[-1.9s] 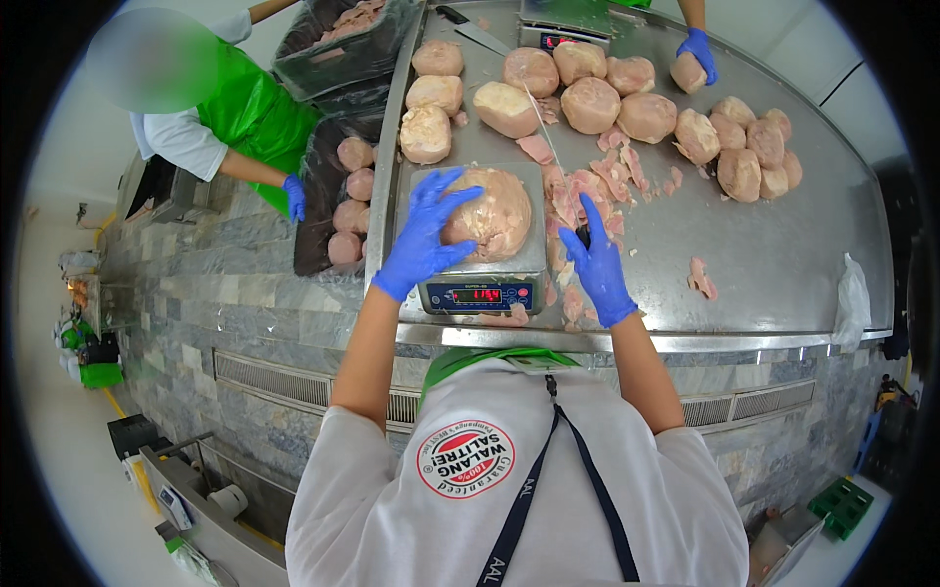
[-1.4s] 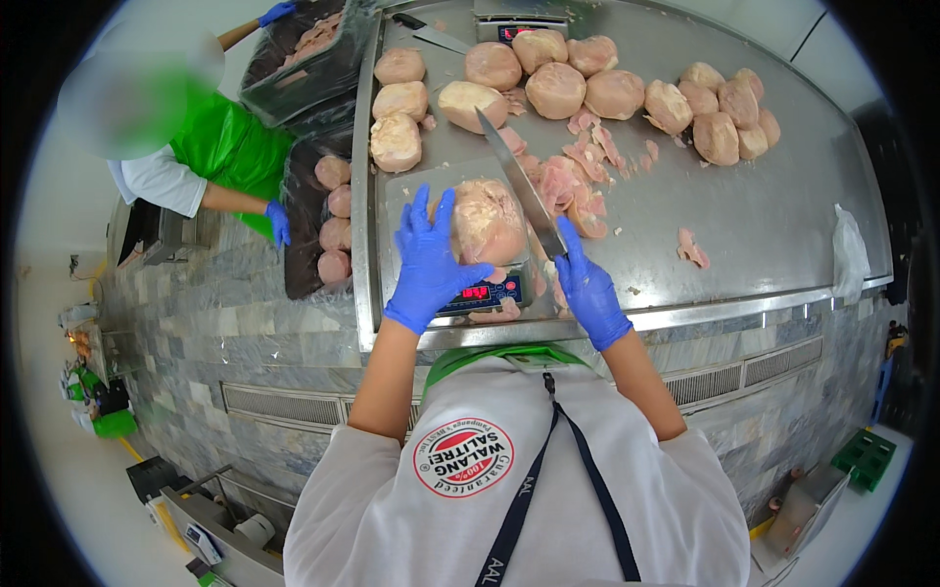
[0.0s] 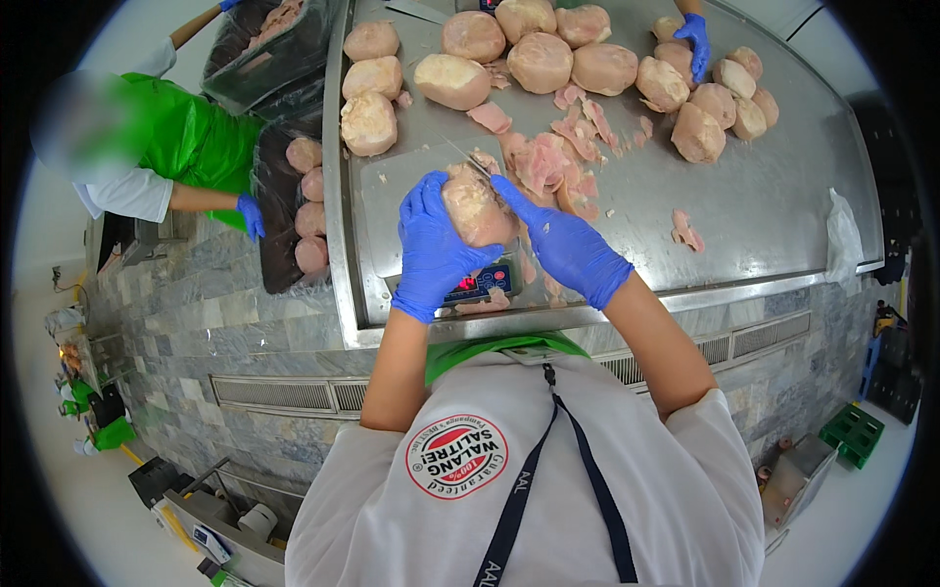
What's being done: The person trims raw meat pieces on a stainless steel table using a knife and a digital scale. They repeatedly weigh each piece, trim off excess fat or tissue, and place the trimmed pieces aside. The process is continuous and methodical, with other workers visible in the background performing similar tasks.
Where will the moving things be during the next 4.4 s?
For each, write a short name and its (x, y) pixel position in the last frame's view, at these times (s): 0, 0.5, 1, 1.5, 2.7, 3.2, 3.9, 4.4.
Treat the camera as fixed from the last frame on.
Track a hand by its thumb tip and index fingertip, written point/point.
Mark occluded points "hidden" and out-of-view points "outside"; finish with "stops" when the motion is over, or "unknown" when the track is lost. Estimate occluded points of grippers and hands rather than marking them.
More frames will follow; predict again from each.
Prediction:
long knife with black handle: (492, 179) (537, 165) (533, 215) (535, 167) (475, 165) (504, 189) (485, 179) (476, 229)
large round pink meat piece: (476, 207) (454, 214) (457, 212) (441, 200) (456, 213) (453, 221) stops
left hand: (496, 251)/(443, 176) (441, 260)/(439, 170) (465, 234)/(419, 164) (408, 203)/(407, 189) (477, 225)/(427, 166) (474, 238)/(401, 188) (481, 234)/(410, 180) (480, 243)/(410, 179)
right hand: (540, 238)/(505, 184) (574, 250)/(564, 197) (568, 289)/(562, 241) (526, 219)/(533, 189) (535, 245)/(505, 187) (555, 268)/(540, 214) (529, 252)/(510, 197) (558, 303)/(516, 267)

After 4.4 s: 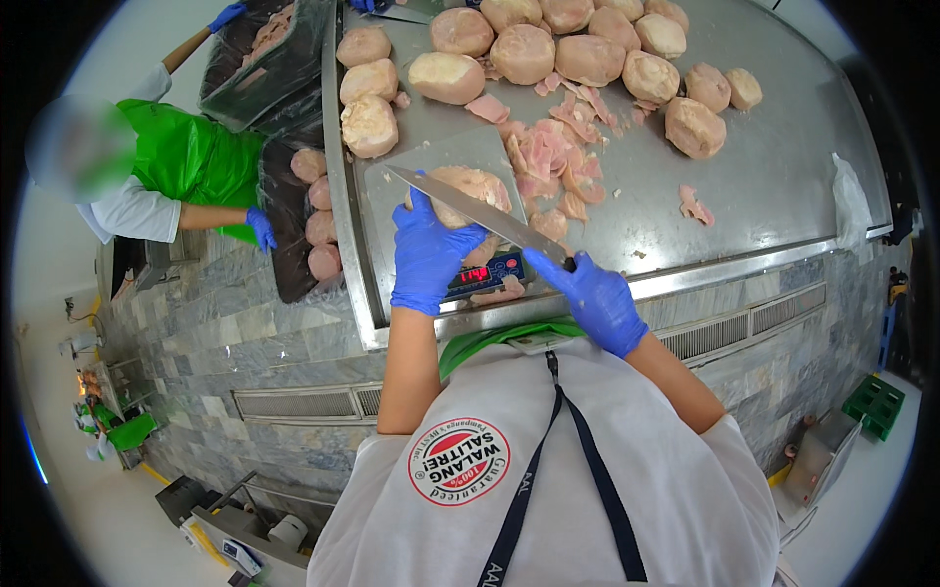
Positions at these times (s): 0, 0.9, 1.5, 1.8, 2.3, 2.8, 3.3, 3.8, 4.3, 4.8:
long knife with black handle: (485, 217) (484, 166) (490, 204) (451, 178) (545, 162) (511, 183) (490, 174) (541, 168) (474, 171) (532, 189)
left hand: (490, 230)/(414, 173) (490, 233)/(420, 176) (486, 235)/(408, 181) (485, 238)/(406, 181) (471, 242)/(423, 155) (482, 230)/(424, 160) (482, 230)/(419, 166) (468, 231)/(437, 142) (481, 215)/(432, 151) (464, 231)/(446, 142)
right hand: (572, 285)/(528, 251) (540, 257)/(520, 200) (585, 276)/(540, 231) (541, 240)/(493, 197) (587, 249)/(572, 193) (540, 247)/(528, 187) (523, 242)/(502, 181) (582, 263)/(565, 205) (527, 247)/(499, 188) (570, 266)/(556, 208)

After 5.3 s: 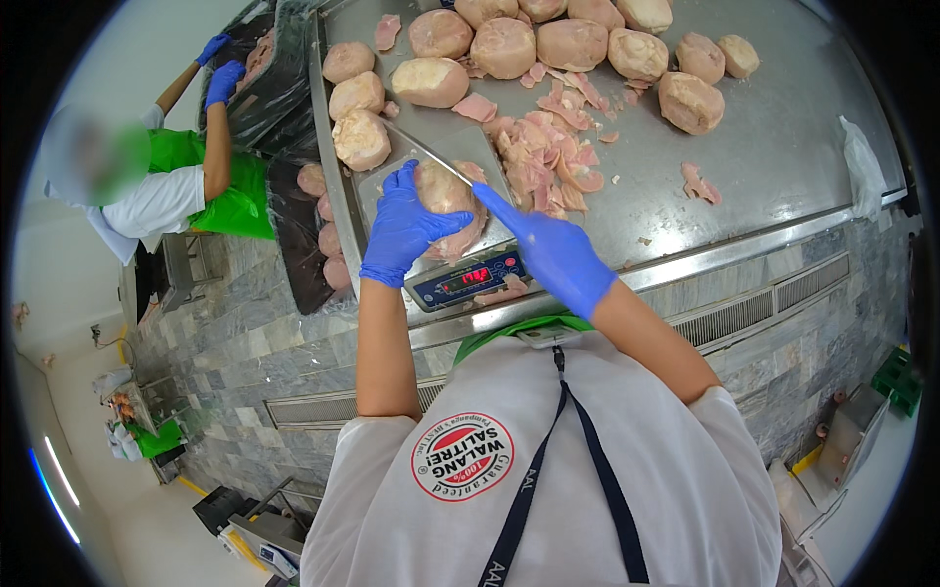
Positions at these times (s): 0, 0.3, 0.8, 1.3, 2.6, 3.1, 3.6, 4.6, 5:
long knife with black handle: (455, 172) (490, 189) (468, 197) (469, 170) (486, 197) (484, 202) (495, 194) (563, 150) (562, 154)
left hand: (465, 221)/(413, 163) (465, 217)/(413, 162) (459, 225)/(407, 166) (462, 226)/(414, 165) (456, 197)/(403, 169) (455, 199)/(407, 165) (402, 184)/(370, 152) (356, 197)/(336, 169) (339, 253)/(329, 239)
right hand: (531, 243)/(486, 186) (533, 241)/(505, 187) (563, 270)/(523, 223) (545, 237)/(506, 181) (513, 247)/(496, 188) (512, 247)/(491, 191) (544, 259)/(524, 207) (601, 222)/(588, 163) (602, 227)/(596, 168)

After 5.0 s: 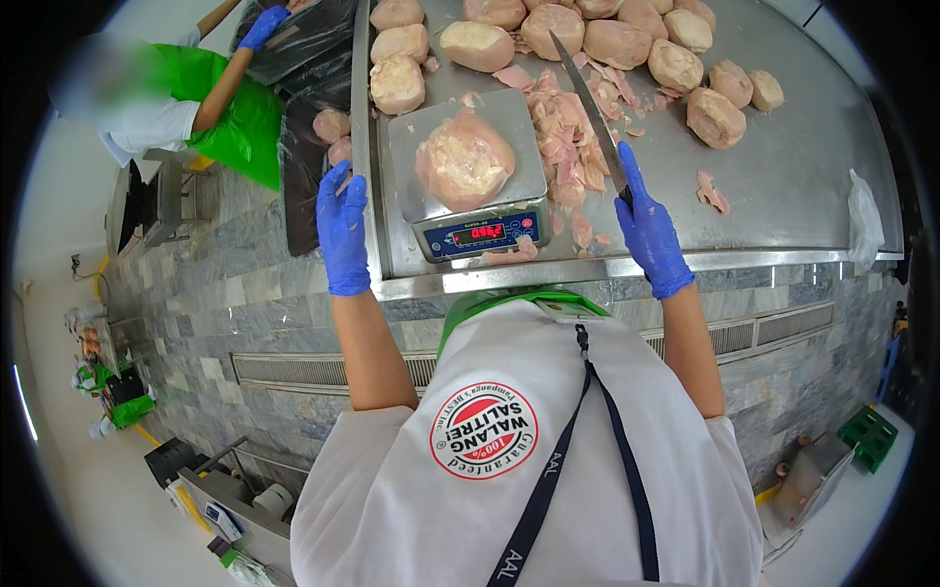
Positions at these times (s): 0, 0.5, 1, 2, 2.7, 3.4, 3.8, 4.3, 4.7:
long knife with black handle: (599, 129) (560, 138) (494, 133) (556, 113) (514, 145) (560, 110) (565, 81) (488, 165) (469, 135)
large round pink meat piece: (464, 161) (472, 146) (477, 144) (472, 145) (471, 146) (499, 162) (490, 158) (483, 143) (516, 153)
left hand: (360, 178)/(349, 166) (465, 161)/(424, 102) (505, 164)/(442, 114) (480, 168)/(441, 101) (498, 154)/(442, 108) (505, 160)/(471, 116) (478, 152)/(463, 116) (516, 182)/(456, 118) (538, 195)/(495, 115)
right hand: (623, 204)/(629, 147) (586, 191)/(583, 152) (580, 205)/(537, 160) (583, 202)/(576, 147) (538, 187)/(525, 135) (547, 162)/(549, 143) (545, 131)/(545, 113) (556, 216)/(574, 164) (540, 188)/(564, 140)

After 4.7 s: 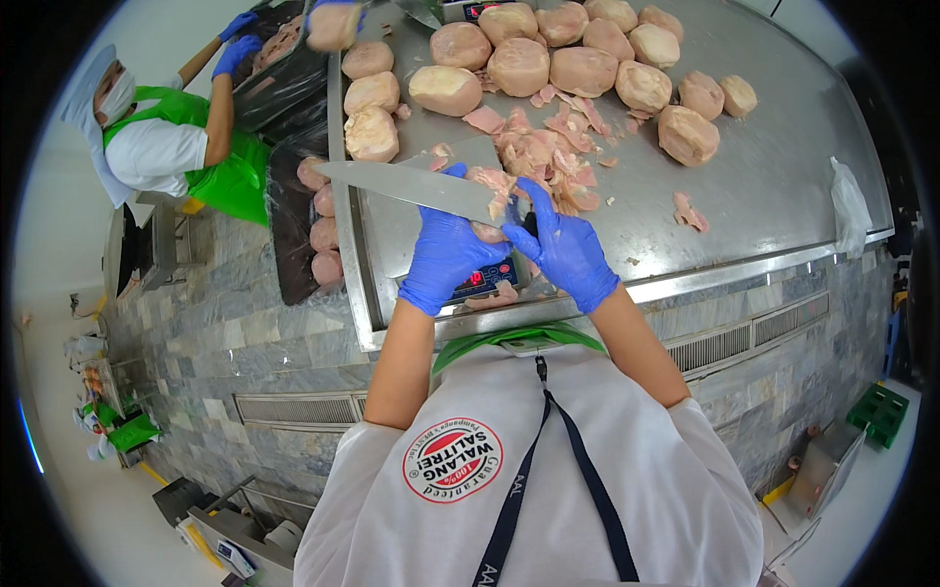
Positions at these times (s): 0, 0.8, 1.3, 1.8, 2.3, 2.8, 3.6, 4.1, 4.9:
long knife with black handle: (438, 192) (441, 188) (421, 144) (472, 221) (446, 205) (416, 165) (580, 140) (528, 112) (376, 150)
large round pink meat piece: (483, 207) (469, 215) (477, 217) (458, 198) (458, 204) (457, 207) (448, 209) (465, 212) (351, 267)
left hand: (509, 244)/(461, 169) (491, 242)/(429, 180) (480, 249)/(435, 181) (476, 227)/(433, 180) (468, 241)/(432, 174) (449, 252)/(433, 173) (401, 234)/(373, 182) (491, 226)/(439, 187) (338, 273)/(341, 244)
right hand: (510, 238)/(530, 187) (507, 237)/(508, 189) (492, 189)/(491, 148) (540, 248)/(544, 191) (517, 220)/(510, 172) (478, 186)/(464, 156) (593, 203)/(614, 176) (528, 187)/(528, 148) (422, 246)/(403, 200)

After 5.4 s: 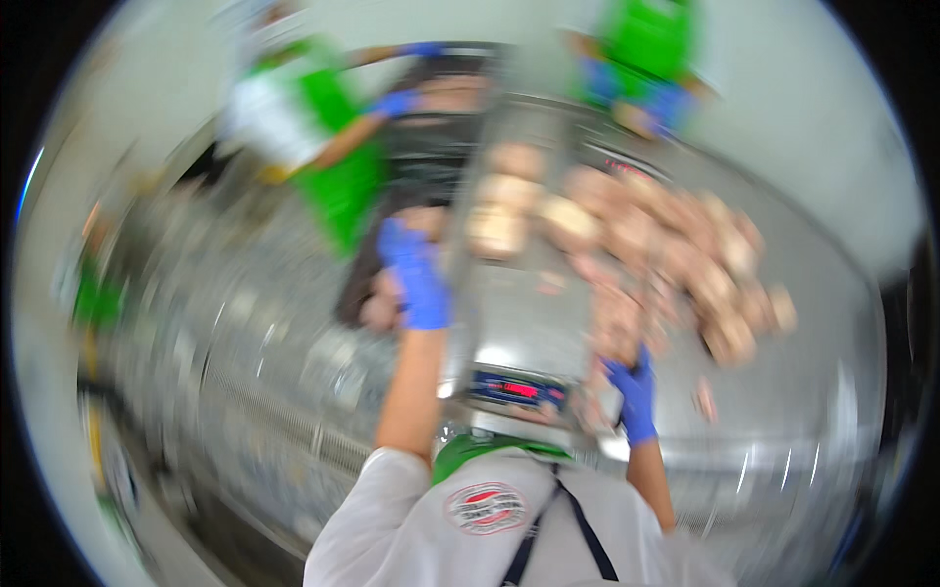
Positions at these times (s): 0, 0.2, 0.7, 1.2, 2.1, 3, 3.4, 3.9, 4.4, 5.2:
long knife with black handle: (643, 316) (669, 353) (700, 409) (672, 373) hidden (534, 354) (509, 347) (513, 268) (573, 342) (525, 300)
large round pink meat piece: (419, 229) hidden hidden hidden hidden (389, 245) stops
oval meat piece with pale fat: (711, 288) (711, 288) (698, 277) (665, 332) (521, 320) (531, 325) (536, 324) (538, 352) (546, 353) (538, 351)
left hand: (401, 240)/(401, 231) (568, 211)/(564, 189) (702, 287)/(714, 264) (663, 343)/(685, 309) (526, 310)/(496, 284) (513, 293)/(523, 279) (530, 307)/(537, 288) (521, 297)/(530, 297) (538, 324)/(536, 307) (532, 308)/(539, 301)
right hand: (607, 366)/(629, 334) (634, 388)/(660, 371) (668, 423)/(686, 420) (654, 406)/(681, 391) (573, 308)/(588, 279) (571, 403)/(605, 366) (551, 380)/(584, 334) (544, 317)/(567, 279) (583, 380)/(606, 348) (557, 352)/(571, 321)

